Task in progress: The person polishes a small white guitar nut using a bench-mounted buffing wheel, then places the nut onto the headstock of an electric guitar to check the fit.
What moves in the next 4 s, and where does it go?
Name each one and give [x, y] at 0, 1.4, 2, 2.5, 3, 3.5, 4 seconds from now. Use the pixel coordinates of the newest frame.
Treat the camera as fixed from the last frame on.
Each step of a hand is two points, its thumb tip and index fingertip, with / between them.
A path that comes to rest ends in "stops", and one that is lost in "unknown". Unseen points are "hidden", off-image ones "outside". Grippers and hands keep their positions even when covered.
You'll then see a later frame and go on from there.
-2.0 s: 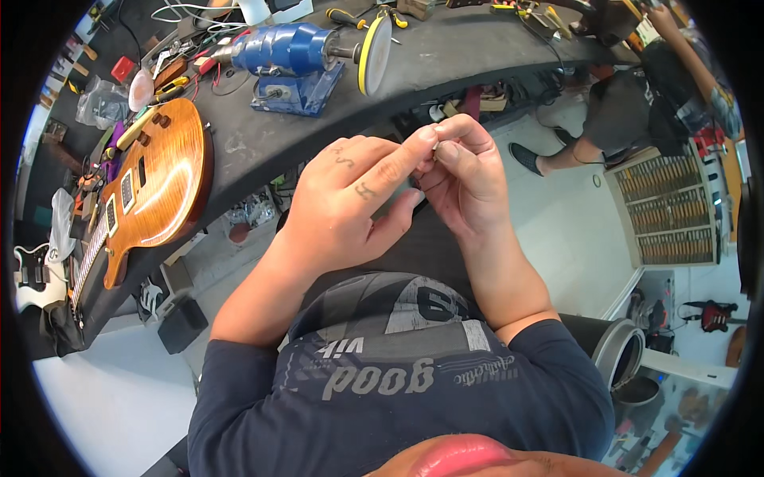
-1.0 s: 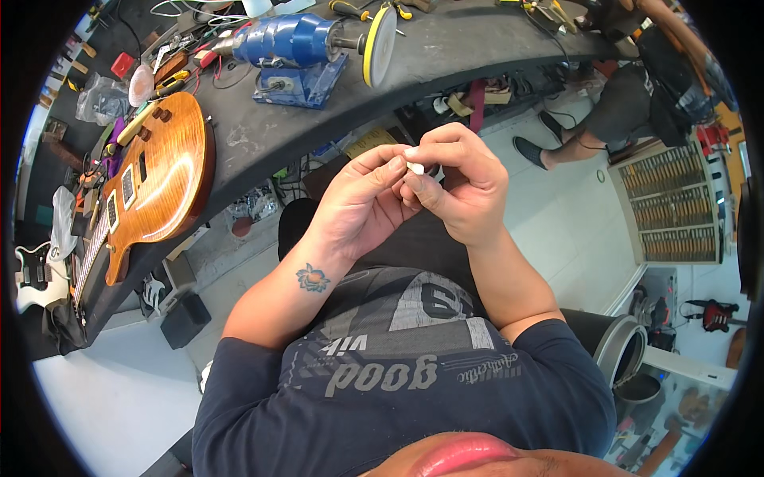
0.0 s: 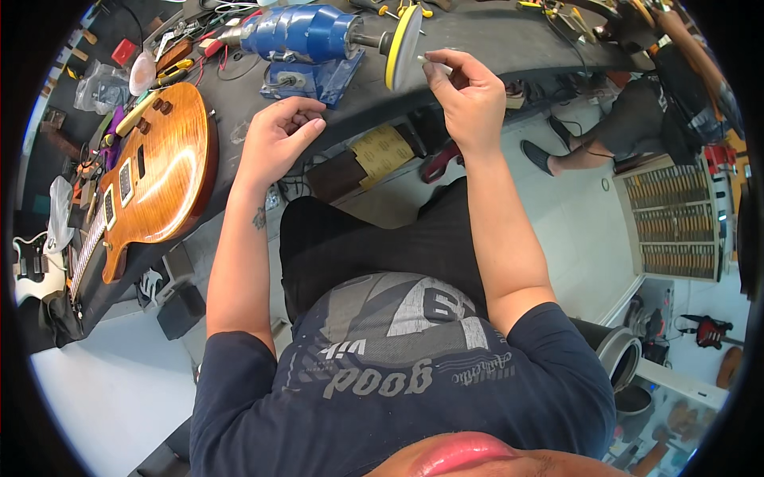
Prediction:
small white guitar nut: [430, 62] [417, 49] [418, 47] stops
right hand: [425, 63]/[428, 56] [412, 50]/[414, 42] [413, 48]/[414, 42] [413, 46]/[414, 40] stops

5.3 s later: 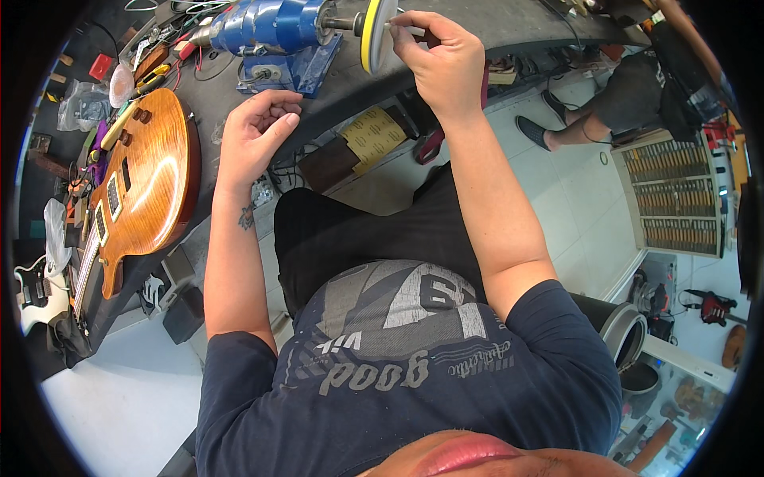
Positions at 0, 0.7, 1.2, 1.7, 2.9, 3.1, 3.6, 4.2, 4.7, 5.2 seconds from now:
small white guitar nut: [398, 26] [397, 28] [397, 27] [397, 27] [424, 111] [421, 127] [385, 136] [400, 179] [427, 55] [409, 11]
left hand: [295, 116]/[300, 94] [294, 116]/[298, 94] [295, 114]/[299, 97] [295, 115]/[299, 95] [329, 134]/[331, 109] [368, 156]/[393, 109] [363, 149]/[373, 128] [383, 146]/[404, 165] [353, 125]/[354, 117] [312, 115]/[309, 99]
right hand: [394, 32]/[395, 22] [392, 29]/[393, 22] [391, 28]/[392, 22] [392, 27]/[393, 21] [435, 126]/[437, 95] [433, 143]/[437, 111] [392, 150]/[403, 126] [401, 192]/[395, 164] [423, 63]/[426, 49] [397, 14]/[396, 7]

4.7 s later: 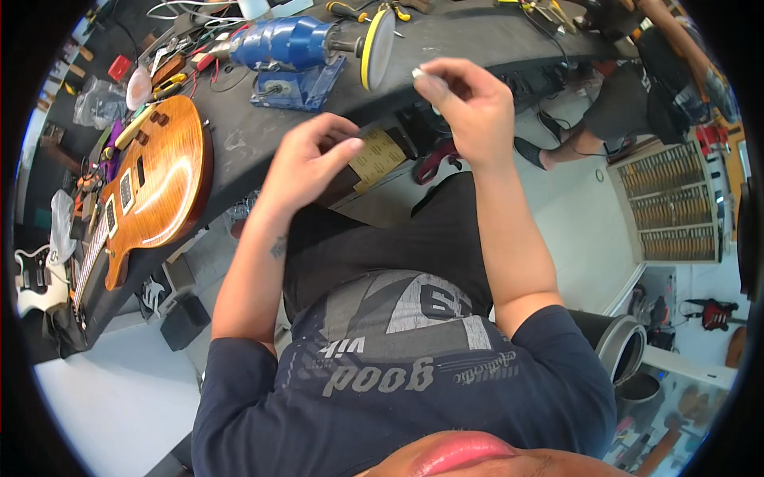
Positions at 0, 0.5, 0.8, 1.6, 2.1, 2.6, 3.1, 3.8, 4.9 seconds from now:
small white guitar nut: [419, 74] [405, 35] [398, 37] [400, 36] [400, 35] [399, 40] [397, 47] [396, 56] [399, 45]
left hand: [355, 138]/[356, 131] [317, 128]/[316, 114] stops
right hand: [416, 81]/[419, 69] [394, 38]/[393, 32] [386, 40]/[386, 32] [387, 38]/[386, 31] [387, 38]/[386, 31] [387, 43]/[385, 36] [386, 50]/[385, 42] [389, 59]/[385, 51] [392, 51]/[389, 42]

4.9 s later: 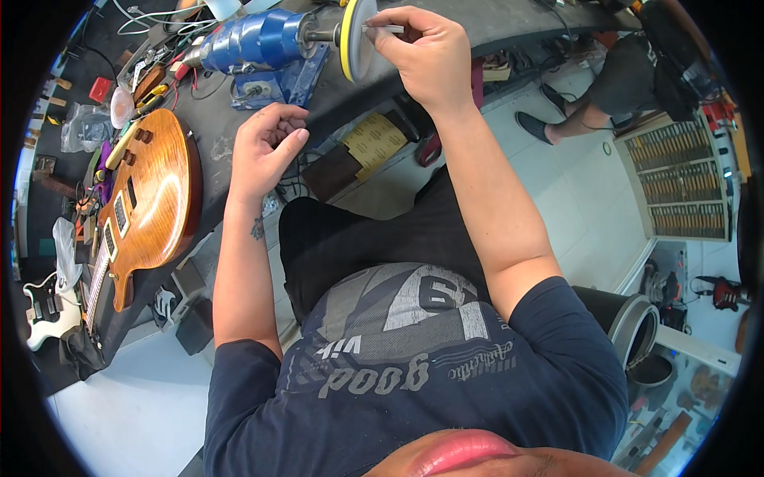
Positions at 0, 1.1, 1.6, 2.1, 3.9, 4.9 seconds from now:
small white guitar nut: [383, 29] [433, 66] [438, 65] [386, 156] [381, 19] [382, 27]
left hand: [303, 130]/[305, 113] [303, 131]/[304, 113] [305, 129]/[305, 112] [352, 141]/[368, 137] [303, 128]/[300, 111] unknown
right hand: [376, 36]/[371, 26] [442, 66]/[437, 51] [451, 67]/[443, 52] [377, 155]/[377, 138] [370, 21]/[371, 12] [369, 27]/[369, 18]

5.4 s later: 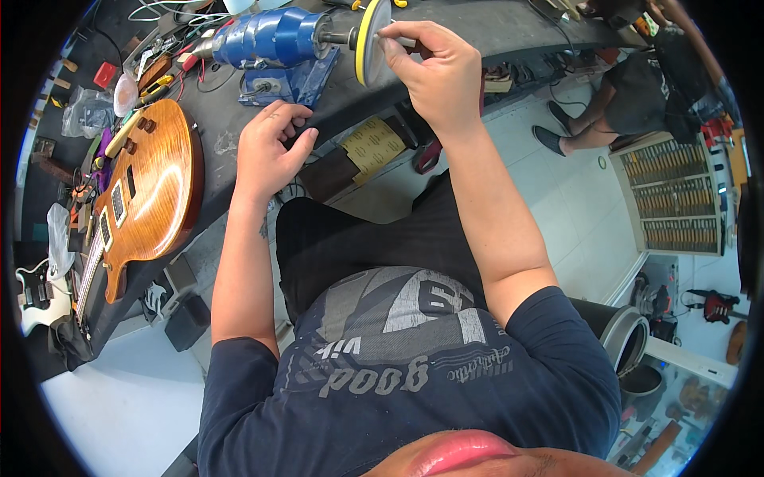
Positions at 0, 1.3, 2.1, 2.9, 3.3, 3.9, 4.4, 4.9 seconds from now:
small white guitar nut: [395, 39] [445, 118] [452, 136] [461, 171] [468, 166] [377, 195] [351, 192] [235, 242]
left hand: [310, 129]/[308, 111] [310, 132]/[307, 112] [266, 21]/[268, 16] [361, 1]/[317, 14] outside [367, 202]/[343, 181] [338, 205]/[332, 183] [245, 263]/[228, 238]
right hand: [383, 39]/[383, 28] [459, 128]/[452, 103] [467, 141]/[462, 121] [474, 173]/[470, 160] [466, 172]/[468, 152] [402, 200]/[395, 154] [376, 187]/[371, 175] [306, 226]/[299, 202]

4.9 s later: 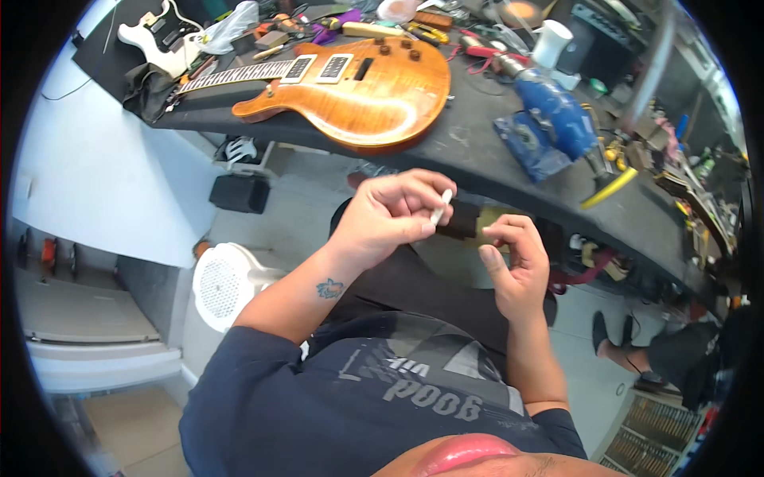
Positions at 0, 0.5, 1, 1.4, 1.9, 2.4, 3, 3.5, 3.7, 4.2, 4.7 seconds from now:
small white guitar nut: [441, 207] [273, 54] [168, 94] [158, 81] [173, 90] [129, 111] [127, 119] [150, 106] [173, 89] [186, 89] [187, 89]
grey metal stool: hidden hidden hidden hidden [204, 202] [237, 228] [268, 265] [262, 180] [245, 171] [191, 141] [191, 141]
left hand: [430, 226]/[438, 199] [264, 74]/[271, 50] [167, 99]/[169, 87] [156, 90]/[158, 78] [171, 95]/[172, 88] [124, 120]/[124, 109] [122, 127]/[120, 116] [147, 111]/[144, 104] [171, 93]/[171, 86] [183, 94]/[185, 87] [185, 95]/[186, 88]
right hand: [478, 247]/[487, 228] [403, 169]/[410, 165] [230, 73]/[238, 71] [195, 116]/[200, 114] [216, 193]/[223, 191] [240, 221]/[249, 224] [253, 282]/[265, 279] [252, 190]/[266, 186] [192, 172]/[199, 165] [192, 104]/[191, 102] [194, 107]/[195, 106]

